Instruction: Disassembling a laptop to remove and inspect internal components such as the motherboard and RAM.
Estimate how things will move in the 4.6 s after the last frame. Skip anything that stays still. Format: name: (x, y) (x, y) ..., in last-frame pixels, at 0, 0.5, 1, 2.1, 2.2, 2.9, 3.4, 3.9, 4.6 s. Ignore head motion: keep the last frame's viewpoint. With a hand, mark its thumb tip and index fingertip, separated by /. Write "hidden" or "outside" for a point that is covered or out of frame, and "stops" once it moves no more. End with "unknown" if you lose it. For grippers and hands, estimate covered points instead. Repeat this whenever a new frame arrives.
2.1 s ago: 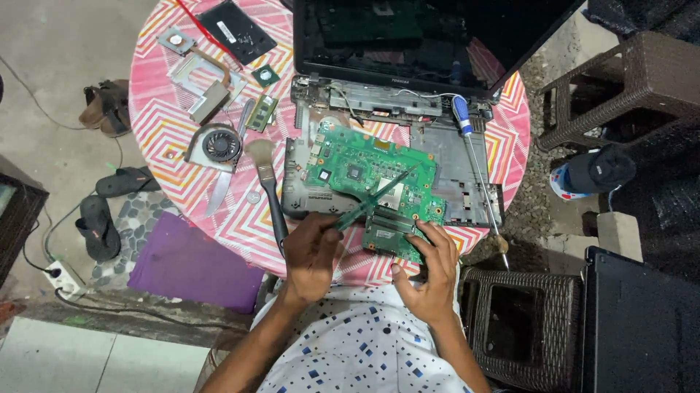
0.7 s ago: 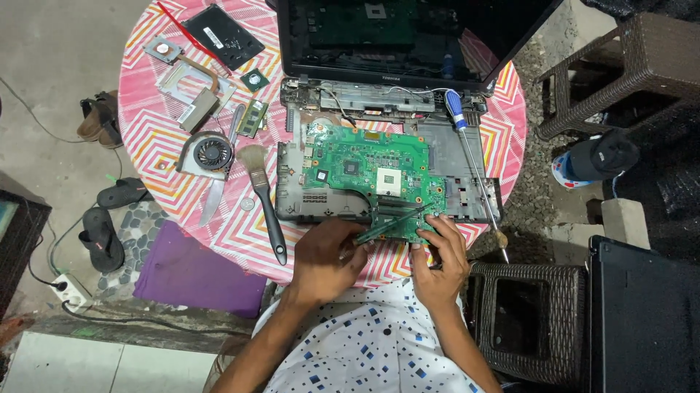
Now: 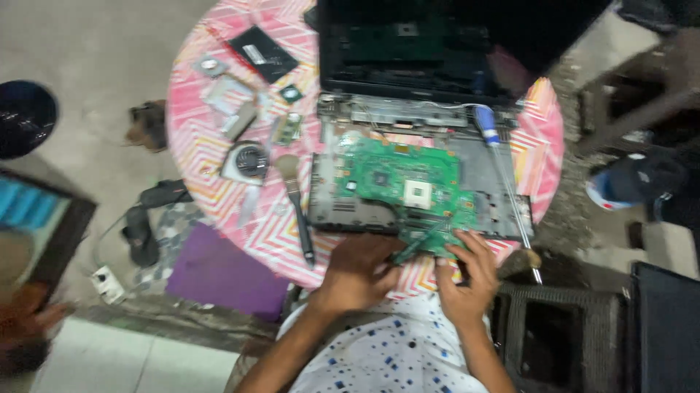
green-handled screwdriver: (413, 247) (424, 255) (455, 268) (460, 265) (459, 266) (462, 264) (457, 267) (445, 300) (443, 240)
square CPU chip: (291, 94) (291, 94) (291, 94) (298, 92) (296, 85) (296, 184) (363, 237) (392, 245) (388, 253)
left hand: (396, 267)/(404, 246) (408, 285)/(404, 273) (399, 271)/(398, 264) (298, 105)/(279, 94) (298, 102)/(280, 89) (280, 203)/(319, 177) (344, 247)/(378, 235) (380, 259)/(406, 237) (373, 267)/(395, 246)
right hand: (447, 256)/(447, 248) (430, 251)/(435, 235) (425, 265)/(443, 249) (432, 254)/(442, 243) (432, 253)/(443, 244) (436, 260)/(440, 249) (434, 257)/(443, 246) (410, 288)/(417, 269) (431, 232)/(431, 210)

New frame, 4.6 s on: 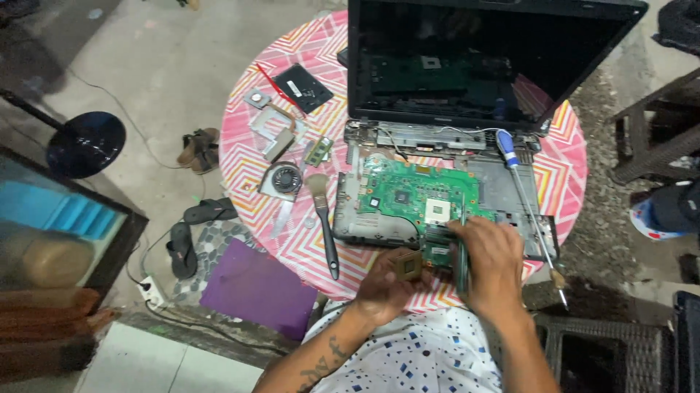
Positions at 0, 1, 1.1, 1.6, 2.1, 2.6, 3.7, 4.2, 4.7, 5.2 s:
green-handled screwdriver: (462, 253) (427, 206) stops
square CPU chip: (409, 265) (268, 251) (279, 246) (337, 240) (380, 237) (377, 236) (385, 237) (383, 236) (377, 240) (375, 242)
black-handled paintbrush: (325, 221) (326, 232) (328, 232) (412, 217) (438, 263) (439, 258) (460, 246) (432, 256) (424, 249) (418, 257)
left hand: (395, 278)/(416, 260) (260, 271)/(267, 238) (274, 266)/(274, 236) (337, 257)/(323, 226) (389, 254)/(381, 224) (387, 254)/(381, 225) (386, 256)/(380, 228) (387, 252)/(377, 222) (381, 257)/(373, 227) (385, 264)/(373, 223)
right hand: (452, 247)/(451, 226) (311, 192)/(319, 166) (307, 194)/(316, 162) (392, 153)/(391, 142) (406, 250)/(399, 237) (407, 254)/(395, 242) (417, 236)/(412, 226) (403, 249)/(396, 234) (403, 237)/(389, 234) (398, 246)/(389, 233)

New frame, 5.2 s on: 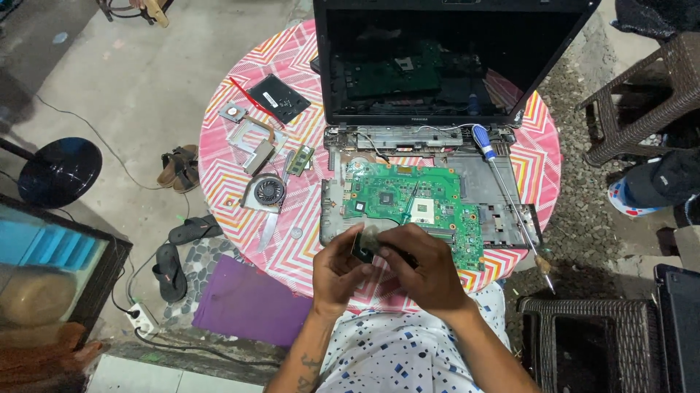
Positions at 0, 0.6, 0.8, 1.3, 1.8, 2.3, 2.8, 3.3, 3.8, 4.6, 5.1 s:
square CPU chip: (362, 248) (356, 247) (361, 251) (355, 250) (353, 250) (354, 251) (352, 257) (344, 248) (337, 252) (355, 256) (357, 249)
black-handled paintbrush: (406, 258) (411, 267) (408, 259) (407, 262) (403, 260) (404, 255) (405, 261) (408, 266) (397, 268) (416, 262) (424, 270)
left hand: (374, 269)/(360, 228) (369, 262)/(359, 227) (368, 265)/(372, 244) (362, 264)/(362, 231) (359, 261)/(359, 233) (352, 266)/(362, 249) (358, 269)/(359, 233) (354, 265)/(345, 230) (336, 269)/(337, 228) (365, 274)/(352, 236) (367, 266)/(354, 231)
right hand: (385, 249)/(376, 237) (372, 268)/(367, 250) (373, 254)/(368, 238) (372, 253)/(364, 234) (369, 256)/(355, 241) (375, 258)/(358, 240) (365, 264)/(358, 245) (369, 267)/(358, 255) (368, 270)/(366, 249) (374, 253)/(369, 242) (376, 265)/(371, 256)

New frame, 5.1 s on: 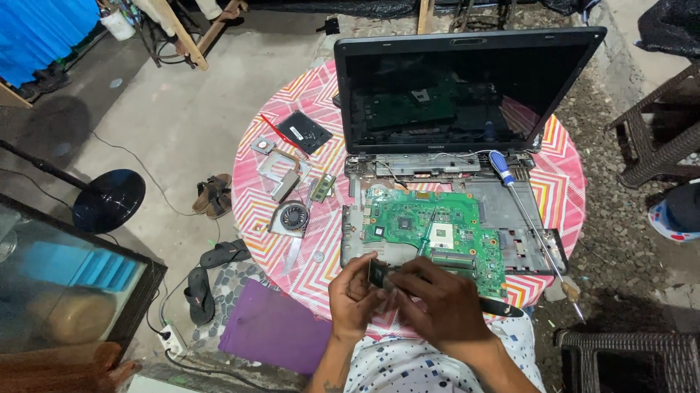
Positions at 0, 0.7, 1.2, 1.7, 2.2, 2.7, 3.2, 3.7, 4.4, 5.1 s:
square CPU chip: (377, 273) (385, 276) (383, 272) (384, 273) (380, 277) (378, 268) (378, 262) (387, 269) (387, 264) (399, 273)
black-handled paintbrush: (443, 295) (448, 292) (444, 291) (445, 289) (447, 289) (451, 283) (450, 287) (455, 268) (439, 284) (453, 275)
left hand: (387, 290)/(375, 255) (395, 295)/(380, 259) (388, 291)/(375, 258) (389, 293)/(379, 263) (384, 295)/(377, 265) (374, 273)/(372, 258) (376, 272)/(368, 252) (380, 276)/(377, 253) (387, 274)/(375, 247) (397, 284)/(390, 252)
right hand: (394, 289)/(390, 279) (399, 280)/(395, 269) (395, 276)/(392, 264) (397, 277)/(391, 263) (393, 281)/(388, 271) (405, 270)/(402, 255) (394, 281)/(391, 270) (403, 250)/(405, 243) (396, 275)/(396, 261) (409, 257)/(409, 254)

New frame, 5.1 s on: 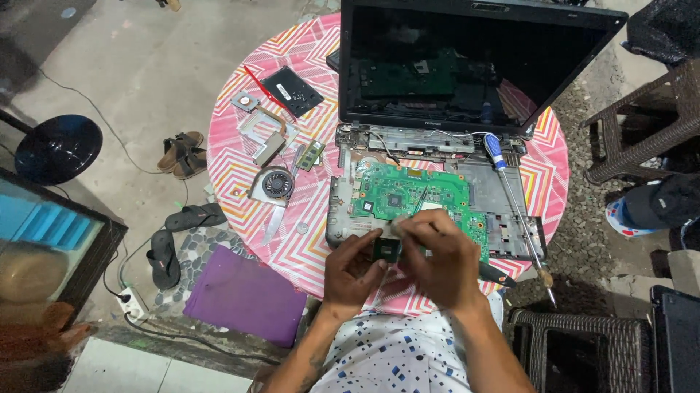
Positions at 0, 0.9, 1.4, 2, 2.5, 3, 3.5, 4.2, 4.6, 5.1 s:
green-handled screwdriver: (420, 202) (420, 202) (420, 202) (420, 202) (420, 202) (420, 202) (420, 202) (450, 196) (551, 231) (543, 228)
square CPU chip: (386, 250) (375, 247) (371, 241) (386, 261) (385, 260) (388, 253) (394, 256) (378, 249) (388, 235) (357, 236)
black-handled paintbrush: (448, 257) (440, 264) (435, 270) (520, 206) (614, 163) (533, 163) stops
left hand: (383, 261)/(379, 228) (369, 247)/(363, 248) (366, 247)/(362, 243) (374, 261)/(374, 245) (376, 262)/(379, 251) (377, 259)/(381, 251) (386, 260)/(388, 253) (373, 254)/(368, 228) (387, 238)/(379, 224) (360, 243)/(361, 222)
right hand: (399, 234)/(399, 232) (396, 252)/(395, 237) (379, 263)/(375, 254) (524, 219)/(536, 190) (629, 168)/(662, 164) (536, 200)/(535, 185) (423, 260)/(417, 247) (454, 203)/(450, 189) (480, 241)/(471, 240) (473, 240)/(461, 237)

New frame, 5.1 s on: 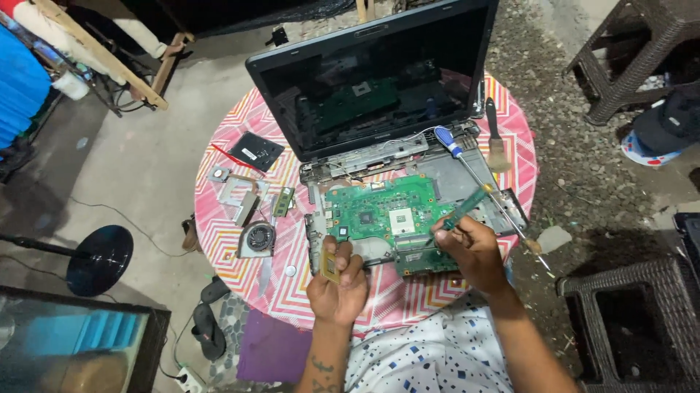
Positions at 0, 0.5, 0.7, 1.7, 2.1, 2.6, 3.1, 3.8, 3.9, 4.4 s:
green-handled screwdriver: (459, 213) (456, 204) (459, 203) (452, 207) (449, 207) (450, 208) (445, 212) stops
square CPU chip: (329, 265) (395, 214) (398, 215) (398, 216) (398, 217) (400, 218) (400, 219) (399, 218) stops
left hand: (333, 272)/(330, 252) (387, 213)/(389, 218) (388, 218)/(384, 229) (394, 225)/(397, 219) (395, 225)/(397, 219) (396, 226)/(398, 221) (394, 225)/(398, 221) (394, 227)/(396, 210) (395, 227)/(394, 210) (385, 221)/(391, 221)

